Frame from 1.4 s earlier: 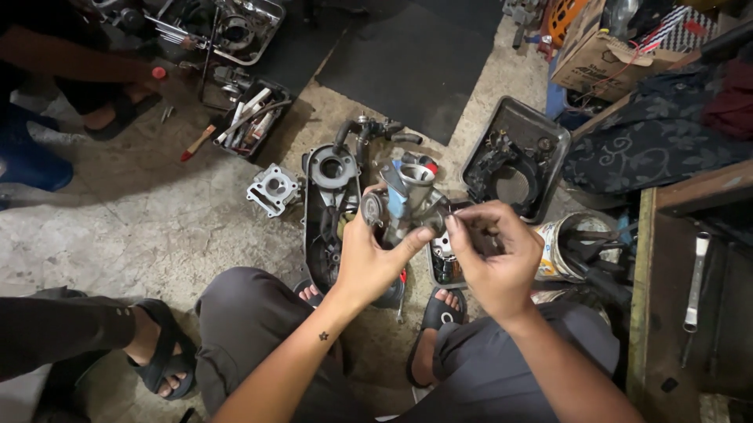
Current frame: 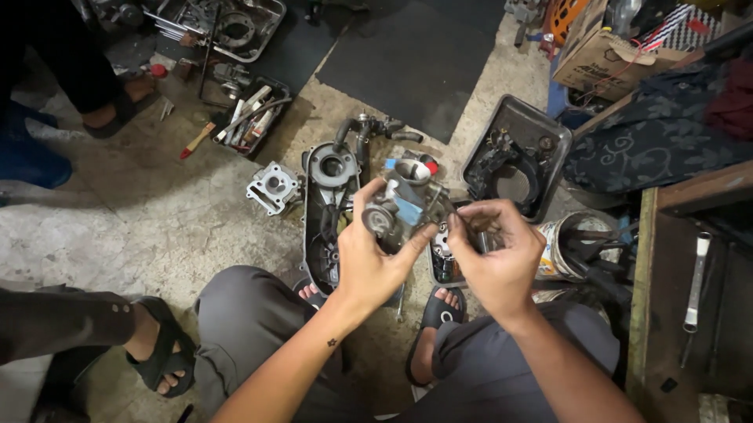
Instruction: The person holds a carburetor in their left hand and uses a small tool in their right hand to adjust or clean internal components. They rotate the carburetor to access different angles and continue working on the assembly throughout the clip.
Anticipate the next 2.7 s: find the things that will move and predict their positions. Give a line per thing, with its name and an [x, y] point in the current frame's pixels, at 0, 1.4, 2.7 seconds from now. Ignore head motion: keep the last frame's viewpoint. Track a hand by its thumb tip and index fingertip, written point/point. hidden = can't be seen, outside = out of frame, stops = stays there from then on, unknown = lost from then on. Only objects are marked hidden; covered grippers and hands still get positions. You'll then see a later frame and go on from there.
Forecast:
left hand: [436, 230]/[385, 181] [428, 224]/[388, 182] [419, 213]/[404, 196]

